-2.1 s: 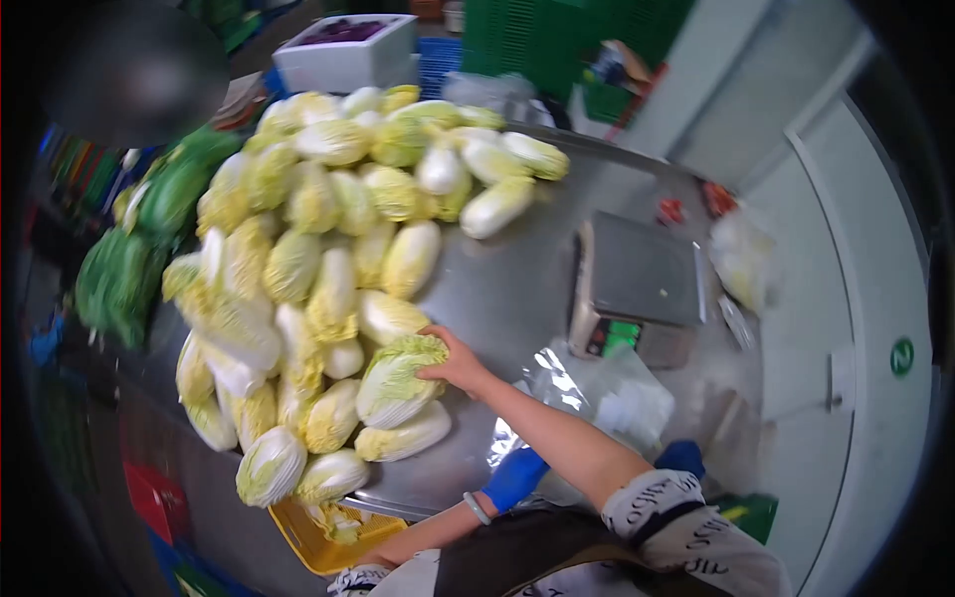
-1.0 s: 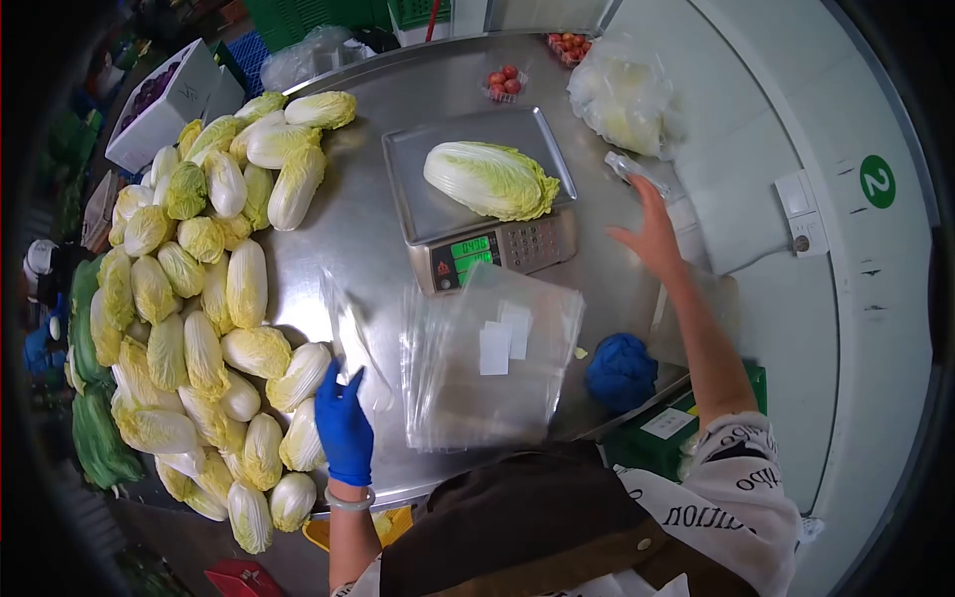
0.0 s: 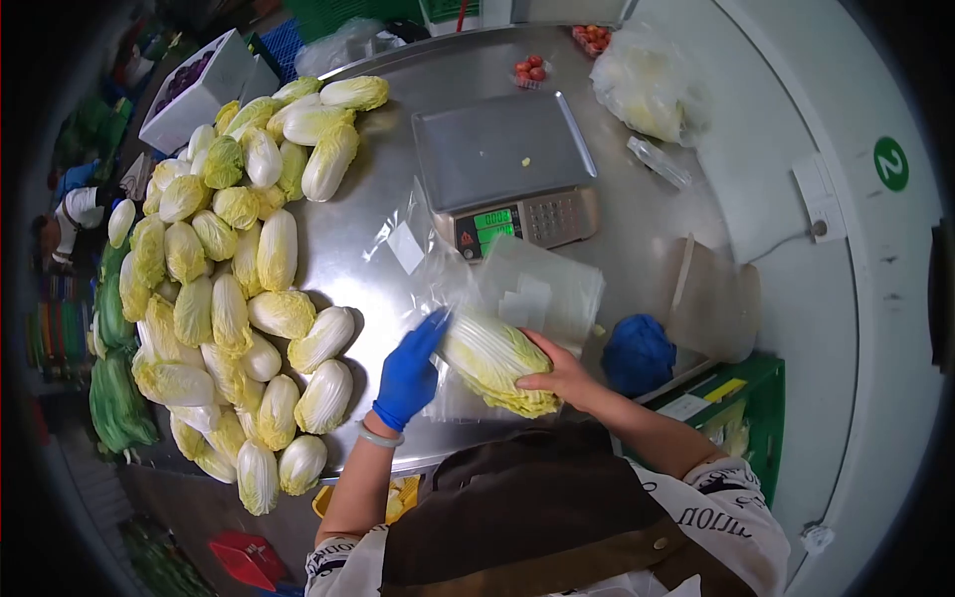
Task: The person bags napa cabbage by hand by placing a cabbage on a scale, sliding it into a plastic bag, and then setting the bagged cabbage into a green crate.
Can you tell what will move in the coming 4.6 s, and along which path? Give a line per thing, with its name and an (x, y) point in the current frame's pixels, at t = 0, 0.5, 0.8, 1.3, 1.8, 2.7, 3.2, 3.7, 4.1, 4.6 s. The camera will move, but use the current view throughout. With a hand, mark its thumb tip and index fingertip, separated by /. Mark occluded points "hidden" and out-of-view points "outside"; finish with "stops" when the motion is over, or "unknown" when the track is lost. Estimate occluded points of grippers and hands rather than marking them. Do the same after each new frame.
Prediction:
large green-tipped napa cabbage: (497, 361) (489, 403) (486, 413) (465, 407) (482, 445) (482, 450) stops
clear plastic bag: (425, 269) (464, 347) (489, 396) (481, 416) (468, 466) (489, 466) (490, 484) (485, 470) (488, 474) (486, 454)
left hand: (429, 362)/(451, 323) (451, 419)/(469, 383) (459, 442)/(487, 421) (474, 494)/(506, 481) (478, 522)/(474, 519) (475, 517)/(465, 496) (472, 526)/(472, 508) (469, 526)/(447, 504) (467, 526)/(481, 513) (455, 477)/(465, 475)
right hand: (523, 377)/(512, 340) (494, 423)/(508, 381) (504, 430)/(491, 407) (495, 430)/(477, 422) (516, 458)/(480, 449) (522, 516)/(506, 510) (493, 547)/(495, 540) (575, 524)/(577, 517) (550, 497)/(527, 498) (527, 452)/(530, 467)

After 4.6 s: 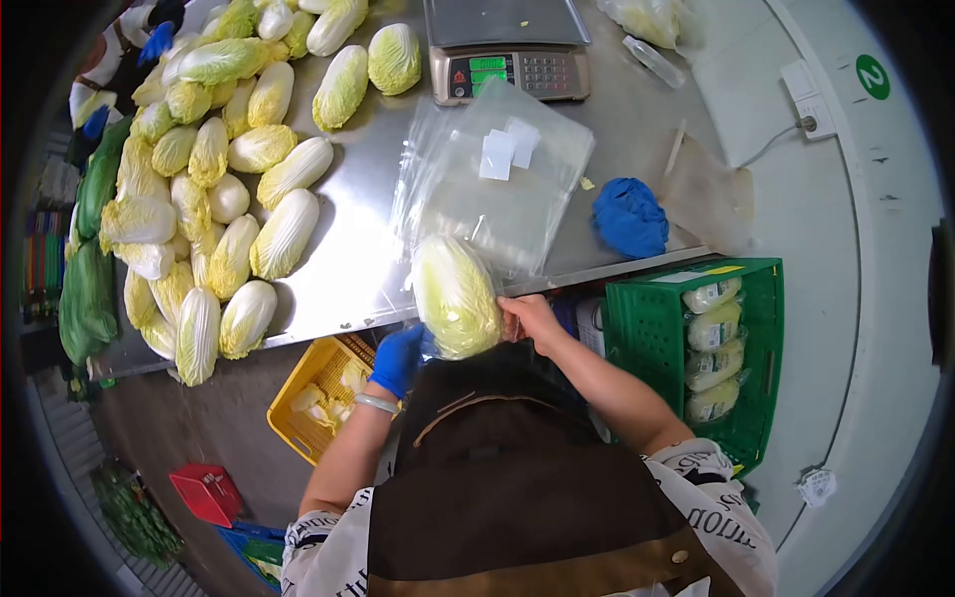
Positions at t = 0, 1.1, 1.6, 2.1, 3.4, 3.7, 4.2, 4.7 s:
large green-tipped napa cabbage: (455, 296) (655, 320) (740, 452) (733, 432) hidden hidden hidden hidden
clear plastic bag: (455, 296) (633, 318) (755, 456) (751, 429) hidden hidden hidden hidden
plump pale napa cabbage: (394, 58) (394, 58) (394, 58) (394, 58) (382, 41) (386, 41) outside outside
clear plastic bag: hidden hidden hidden (476, 178) (380, 167) (379, 159) (364, 106) (365, 89)
left hand: (416, 325)/(428, 325) (632, 334)/(628, 279) (718, 374)/(718, 362) (481, 241)/(484, 226) (370, 220)/(378, 214) (377, 202)/(388, 195) (331, 151)/(346, 134) (396, 146)/(406, 122)
right hand: (504, 296)/(507, 318) (706, 328)/(705, 300) (729, 457)/(730, 455) (742, 413)/(755, 409) (370, 75)/(391, 31) (396, 35)/(415, 36) (528, 19)/outside (500, 23)/outside

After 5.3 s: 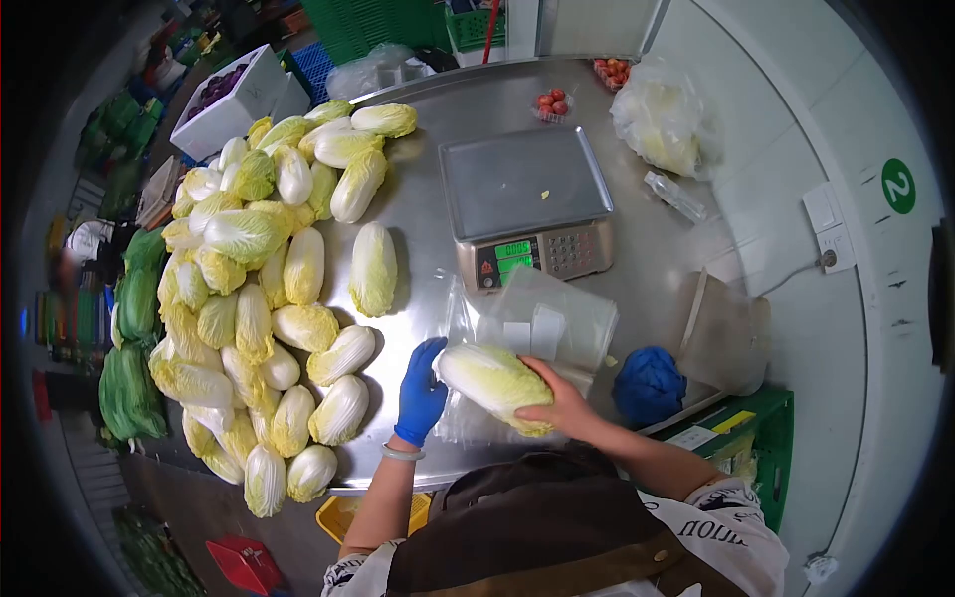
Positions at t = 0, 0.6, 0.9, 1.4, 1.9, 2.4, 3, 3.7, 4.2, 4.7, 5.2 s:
plump pale napa cabbage: (495, 387) (470, 429) (466, 437) (457, 453) (502, 474) (504, 474) (506, 479) (506, 479) (504, 466) (505, 467) (689, 495)
clear plastic bag: (460, 351) (426, 395) (421, 411) (437, 452) (495, 493) (506, 501) (511, 501) (509, 501) (506, 469) (508, 468) (691, 498)
left hand: (448, 379)/(450, 347) (449, 452)/(477, 421) (439, 473)/(467, 452) (484, 518)/(507, 501) (501, 549)/(514, 544) (495, 549)/(492, 529) (482, 538)/(468, 514) (478, 542)/(497, 531) (465, 474)/(479, 479) (454, 464)/(451, 447) (666, 516)/(666, 477)
right hand: (520, 408)/(524, 358) (495, 439)/(499, 407) (505, 450)/(479, 434) (494, 477)/(498, 449) (545, 482)/(517, 472) (541, 478)/(513, 468) (488, 559)/(490, 550) (563, 528)/(541, 525) (544, 469)/(541, 478) (502, 490)/(499, 464) (697, 529)/(709, 489)

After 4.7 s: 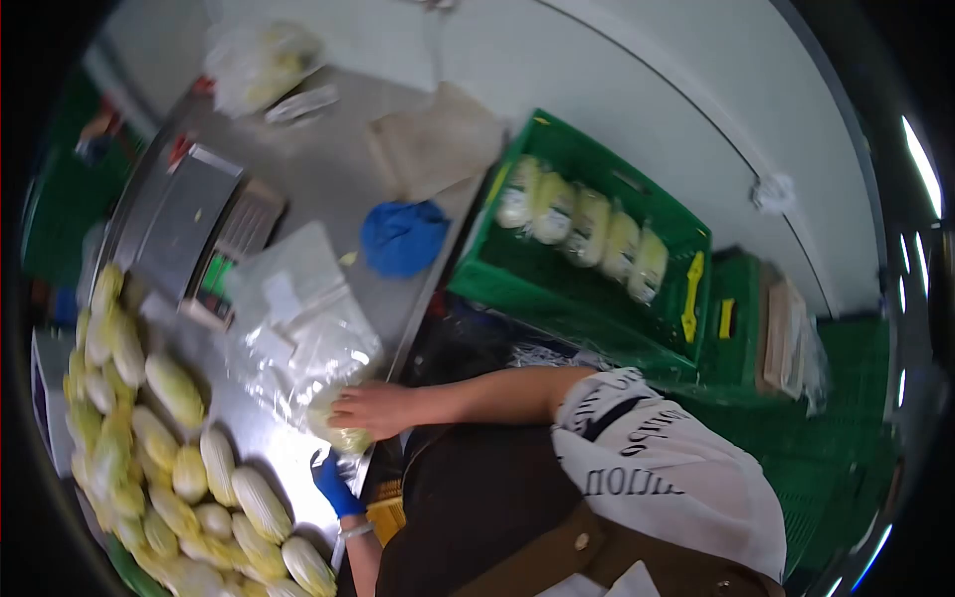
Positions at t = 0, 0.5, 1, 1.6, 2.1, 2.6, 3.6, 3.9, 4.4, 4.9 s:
plump pale napa cabbage: (342, 418) (467, 274) (508, 245) (513, 238) stops
clear plastic bag: (340, 416) (465, 277) (507, 250) (513, 238) stops
yellow-tipped napa cabbage: (175, 388) (175, 388) (175, 388) (175, 388) (175, 388) (170, 389) (160, 239) (185, 239) (282, 368) (280, 410)
clear plastic bag: hidden hidden hidden (285, 374) (221, 463) (238, 446) (214, 389) (235, 373) (221, 380) (225, 410)
left hand: (332, 454)/(319, 445) (468, 312)/(434, 282) (407, 323)/(395, 307) (308, 392)/(306, 386) (228, 502)/(219, 497) (265, 487)/(250, 469) (230, 431)/(215, 405) (258, 414)/(247, 392) (260, 425)/(229, 384) (272, 446)/(239, 408)
right hand: (366, 436)/(333, 420) (521, 287)/(504, 246) (528, 253)/(518, 241) (410, 344)/(414, 337) (219, 384)/(224, 381) (163, 398)/(166, 365) (182, 272)/(159, 233) (195, 232)/(195, 219) (295, 351)/(284, 346) (315, 418)/(276, 383)

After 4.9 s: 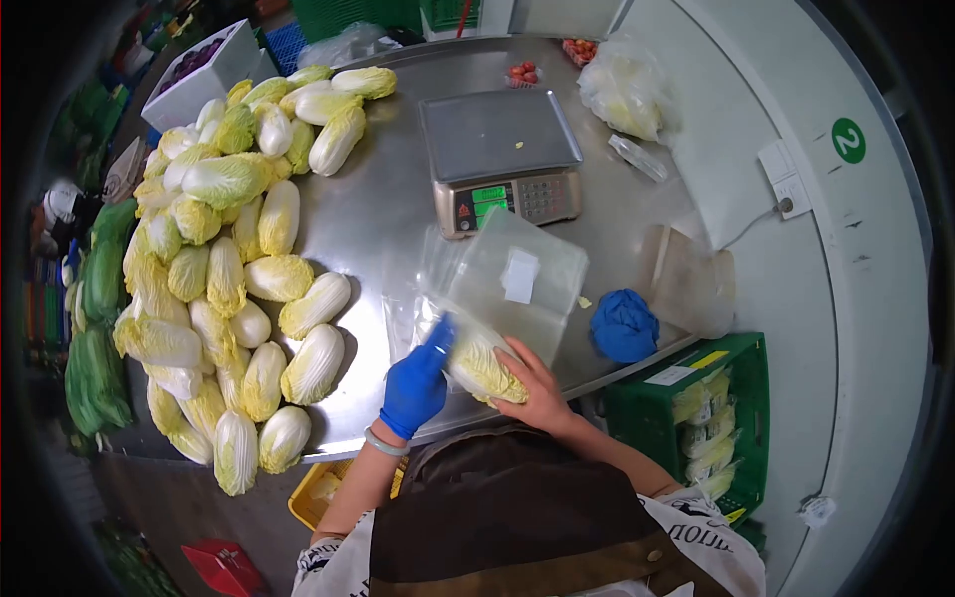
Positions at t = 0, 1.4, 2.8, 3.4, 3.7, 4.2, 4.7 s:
yellow-tipped napa cabbage: (483, 363) (485, 403) (489, 410) (486, 419) stops
clear plastic bag: (440, 313) (472, 401) (487, 426) (493, 445) stops
left hand: (440, 375)/(465, 332) (501, 471)/(534, 443) (488, 491)/(460, 469) (473, 506)/(480, 495) (480, 512)/(486, 500) (472, 508)/(477, 497) (458, 505)/(456, 486)
right hand: (500, 394)/(506, 345) (515, 424)/(503, 409) (523, 425)/(496, 421) (483, 521)/(485, 512) (482, 515)/(483, 508) (497, 521)/(497, 516) (579, 463)/(566, 451)

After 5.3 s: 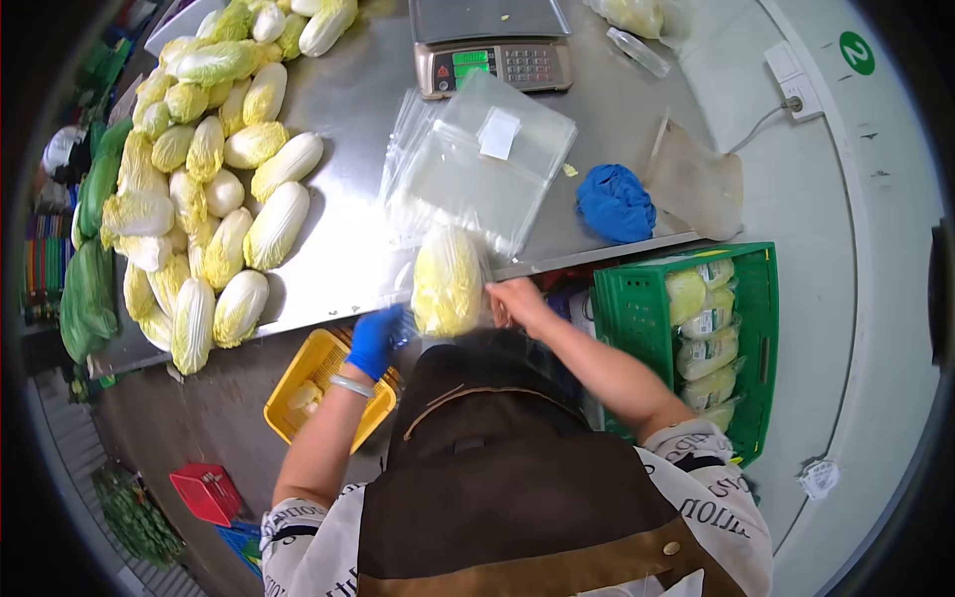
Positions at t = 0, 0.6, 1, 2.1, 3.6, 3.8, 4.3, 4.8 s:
yellow-tipped napa cabbage: (448, 279) (452, 231) (629, 277) (713, 315) hidden hidden hidden hidden
clear plastic bag: (445, 284) (444, 232) (625, 276) (713, 315) hidden hidden hidden hidden
clear plastic bag: hidden hidden hidden (477, 166) (318, 112) (334, 118) (370, 125) (371, 93)
pale yellow napa cabbage: (276, 225) (276, 225) (276, 225) (276, 225) (460, 6) stops
long yellow-white napa cabbage: (328, 25) (328, 25) (328, 25) (328, 25) (328, 25) (328, 25) (321, 20) (533, 7)
left hand: (394, 308)/(407, 308) (395, 238)/(394, 212) (592, 258)/(578, 228) (462, 191)/(458, 190) (319, 145)/(327, 114) (342, 160)/(357, 128) (349, 161)/(368, 140) (335, 126)/(345, 100)
right hand: (489, 283)/(495, 308) (444, 263)/(443, 224) (667, 303)/(658, 253) (601, 265)/(611, 256) (447, 13)/outside outside (344, 7)/outside (532, 0)/outside

